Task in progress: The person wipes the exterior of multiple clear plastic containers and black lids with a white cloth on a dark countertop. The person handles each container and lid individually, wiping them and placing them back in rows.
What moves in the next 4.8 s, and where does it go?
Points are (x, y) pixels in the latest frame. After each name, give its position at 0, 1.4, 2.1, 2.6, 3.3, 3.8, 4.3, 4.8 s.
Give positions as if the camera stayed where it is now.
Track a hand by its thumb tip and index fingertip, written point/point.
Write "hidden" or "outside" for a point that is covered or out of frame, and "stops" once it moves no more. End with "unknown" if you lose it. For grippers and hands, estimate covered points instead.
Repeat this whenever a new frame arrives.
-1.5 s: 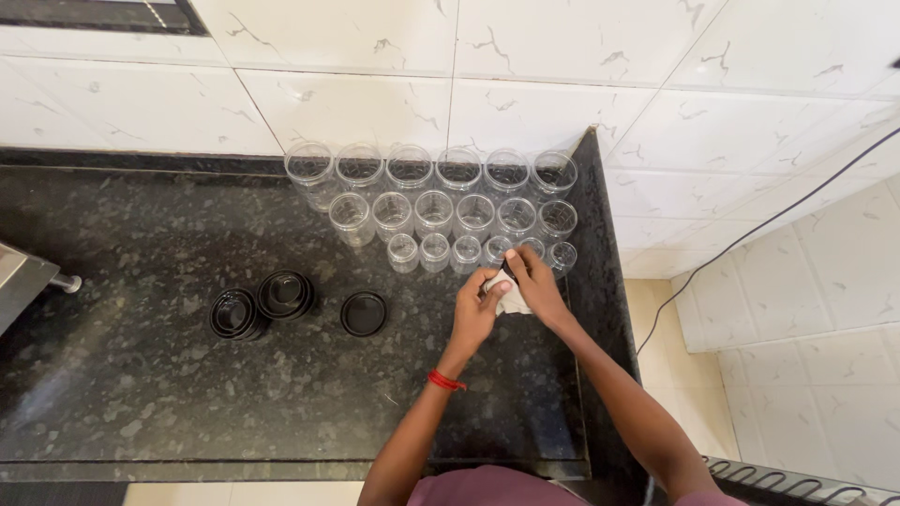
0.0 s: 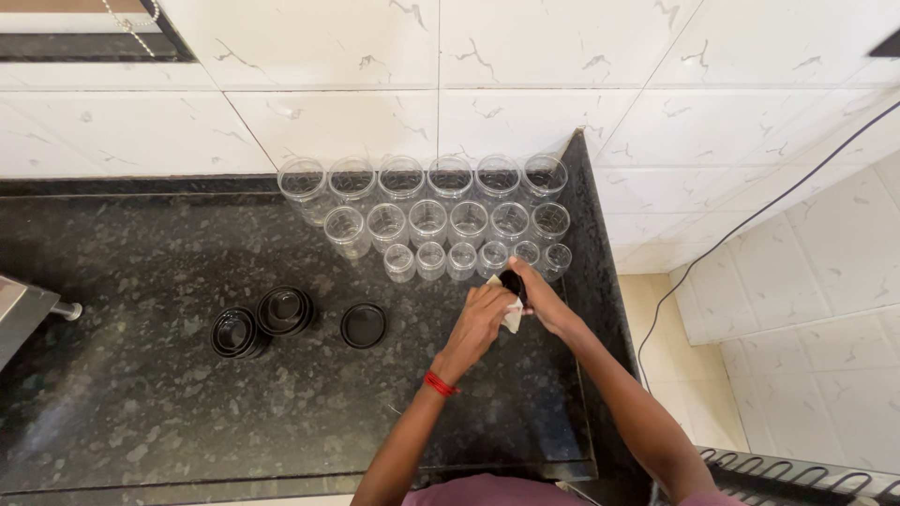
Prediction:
white cloth: (509, 312) (513, 303) (520, 307) (517, 299) (524, 308) (528, 308) (532, 305) (510, 268)
small black lid: (512, 284) (512, 277) (513, 278) (515, 271) (518, 277) (517, 274) (521, 270) (524, 266)
left hand: (507, 311)/(513, 303) (511, 293)/(509, 290) (514, 300)/(512, 290) (513, 293)/(511, 285) (515, 303)/(519, 295) (517, 298)/(519, 289) (519, 298)/(527, 287) (499, 271)/(502, 259)
right hand: (513, 259)/(504, 281) (512, 270)/(511, 267) (516, 259)/(516, 266) (516, 267)/(515, 265) (528, 254)/(519, 262) (522, 256)/(521, 260) (527, 252)/(521, 257) (543, 242)/(514, 252)

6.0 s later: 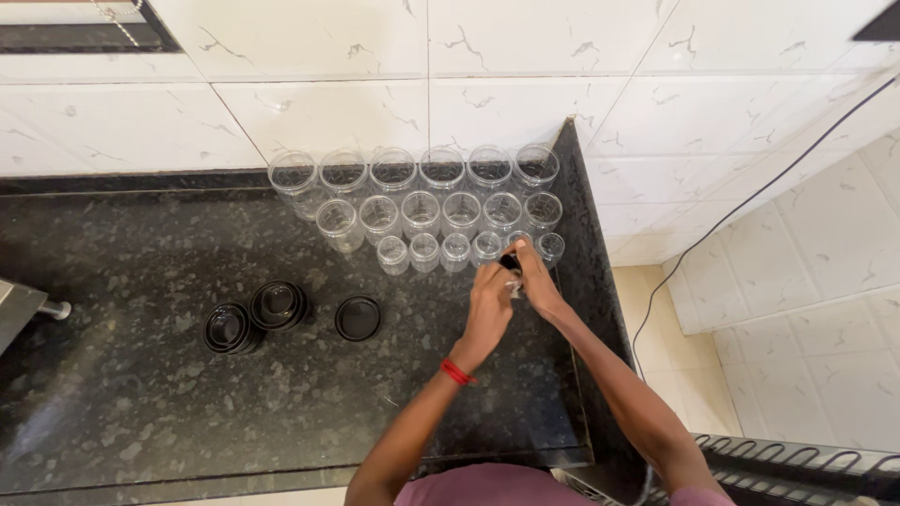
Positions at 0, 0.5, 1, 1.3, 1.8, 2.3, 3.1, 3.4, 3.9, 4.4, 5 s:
white cloth: (513, 287) (479, 266) (475, 283) (510, 276) (479, 250) (492, 288) hidden hidden (510, 276) (472, 312) (420, 362)
small black lid: (510, 263) (521, 255) (519, 243) (514, 248) (497, 263) (504, 258) (551, 238) stops
medium black lid: (357, 318) (357, 318) (357, 318) (357, 318) (357, 318) (357, 318) (357, 318) (357, 318) (357, 318) (357, 312) (448, 333)
left hand: (502, 287)/(515, 279) (467, 258)/(468, 253) (470, 272)/(465, 264) (496, 271)/(507, 247) (480, 251)/(489, 234) (490, 274)/(499, 261) (540, 263)/(548, 241) (540, 260)/(547, 238) (511, 280)/(517, 251) (367, 331)/(368, 319) (425, 346)/(433, 336)
right hand: (522, 243)/(505, 259) (539, 229)/(515, 242) (551, 219)/(513, 231) (509, 247)/(492, 242) (495, 266)/(491, 251) (512, 245)/(515, 243) (645, 196)/(602, 207) (640, 194)/(598, 209) (623, 195)/(590, 211) (545, 214)/(539, 230) (444, 350)/(427, 310)

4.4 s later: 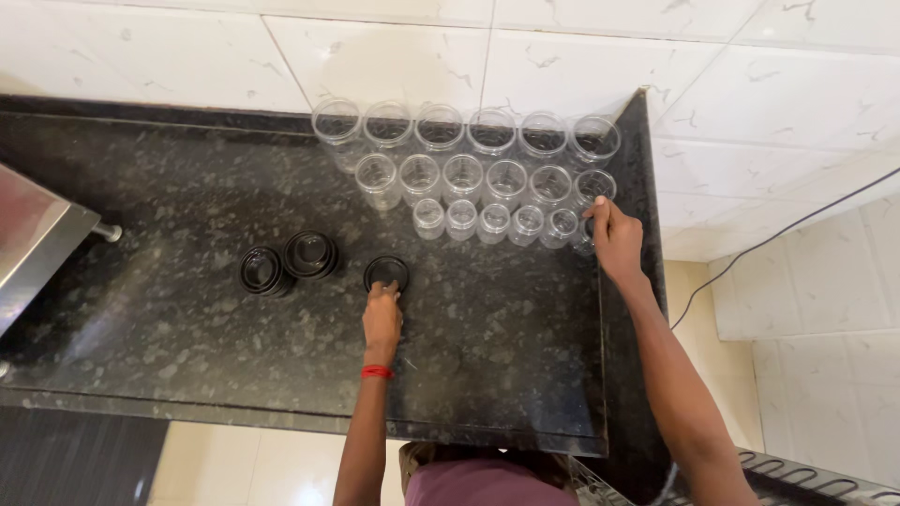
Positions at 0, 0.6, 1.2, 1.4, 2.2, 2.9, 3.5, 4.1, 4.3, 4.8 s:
white cloth: (503, 293) (443, 337) (466, 280) (481, 280) (546, 246) (568, 238) (564, 236) (580, 227) (559, 227) (569, 247)
medium black lid: (385, 275) (476, 311) (511, 275) (520, 262) (539, 236) (557, 223) (574, 226) (566, 222) (574, 226) (572, 227)
left hand: (393, 297)/(395, 284) (451, 321)/(459, 313) (498, 286)/(484, 251) (524, 288)/(510, 247) (557, 278)/(554, 245) (573, 266)/(572, 234) (575, 257)/(570, 220) (593, 263)/(588, 224) (576, 252)/(567, 215) (591, 274)/(590, 237)
right hand: (599, 199)/(588, 215) (469, 328)/(456, 285) (523, 243)/(489, 252) (528, 244)/(500, 248) (569, 221)/(538, 238) (587, 201)/(542, 204) (603, 206)/(560, 205) (595, 204)/(549, 209) (602, 205)/(560, 203) (599, 203)/(557, 203)

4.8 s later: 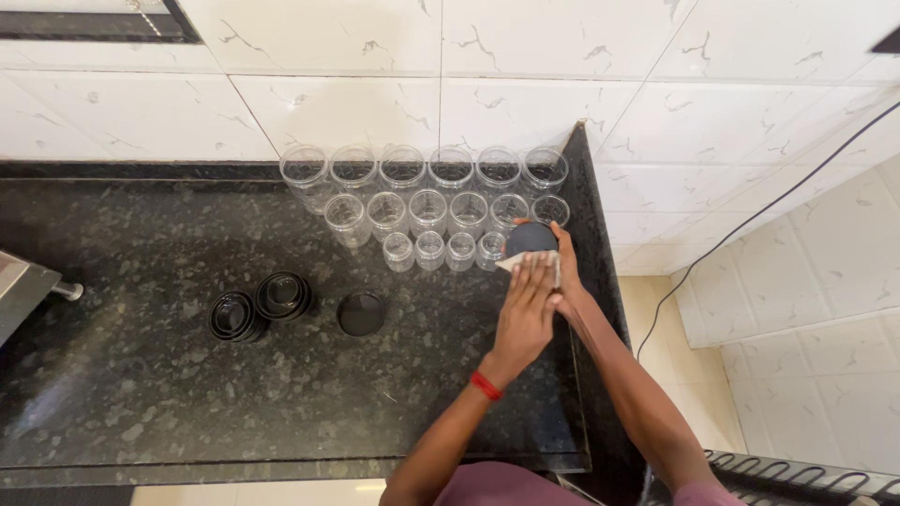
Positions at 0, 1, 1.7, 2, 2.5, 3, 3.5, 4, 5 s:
white cloth: (529, 263) (520, 259) (506, 264) (523, 280) (511, 272) (512, 278) (519, 276) (514, 285) (516, 292)
medium black lid: (532, 245) (524, 240) (518, 268) (524, 255) (512, 256) (508, 255) (512, 252) (509, 254) (513, 261)
left hand: (551, 286)/(547, 252) (501, 273)/(524, 241) (502, 257)/(507, 257) (522, 286)/(513, 274) (510, 273)/(506, 264) (514, 280)/(504, 275) (511, 289)/(508, 278) (504, 292)/(507, 281) (496, 300)/(507, 286)
right hand: (552, 220)/(515, 223) (547, 228)/(524, 226) (522, 244)/(514, 242) (534, 228)/(518, 242) (524, 229)/(509, 239) (516, 240)/(500, 241) (527, 240)/(512, 234) (520, 251)/(511, 234) (539, 234)/(506, 241)

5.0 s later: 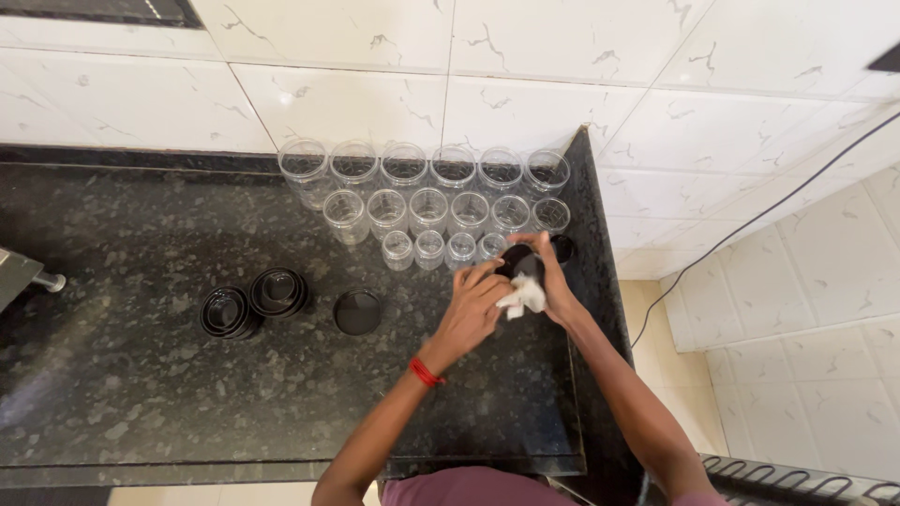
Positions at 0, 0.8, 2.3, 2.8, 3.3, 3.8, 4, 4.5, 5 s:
white cloth: (523, 295) (490, 262) (508, 263) (524, 299) (499, 293) (502, 268) (496, 272) (515, 272) (512, 304)
medium black lid: (520, 264) (523, 260) (518, 281) (512, 275) (507, 284) (506, 284) (508, 278) (514, 283) (503, 274)
left hand: (503, 303)/(515, 289) (484, 276)/(475, 258) (513, 292)/(523, 263) (516, 293)/(524, 288) (490, 305)/(495, 291) (494, 278)/(501, 265) (487, 293)/(494, 267) (505, 273)/(512, 266) (504, 302)/(513, 292)
right hand: (547, 238)/(513, 244) (551, 229)/(505, 240) (531, 243)/(499, 260) (528, 247)/(502, 258) (520, 252)/(496, 260) (518, 250)/(489, 265) (523, 250)/(497, 258) (525, 250)/(497, 256) (512, 260)/(494, 263)

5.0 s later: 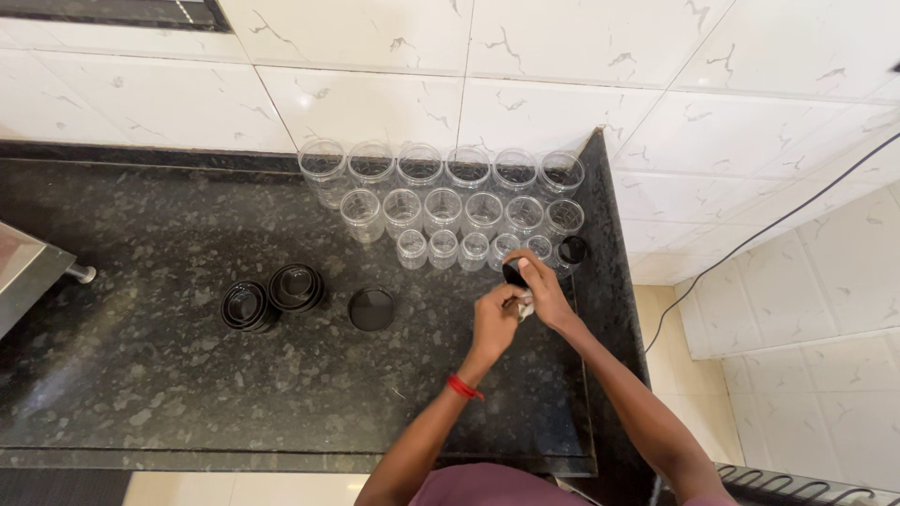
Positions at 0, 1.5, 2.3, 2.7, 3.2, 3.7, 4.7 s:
white cloth: (523, 305) (531, 299) (527, 278) (532, 266) (526, 266) (518, 273) hidden
medium black lid: (516, 274) (525, 268) (525, 276) (530, 276) (537, 276) (541, 256) (576, 207)
left hand: (515, 303)/(525, 293) (528, 296)/(529, 289) (524, 284)/(521, 255) (525, 284)/(531, 262) (516, 276)/(520, 259) (512, 277)/(518, 254) (553, 231)/(563, 214)
right hand: (525, 260)/(507, 264) (541, 247)/(515, 257) (531, 258)/(514, 259) (527, 271)/(516, 260) (527, 277)/(550, 256) (549, 242)/(554, 242) (656, 204)/(623, 216)

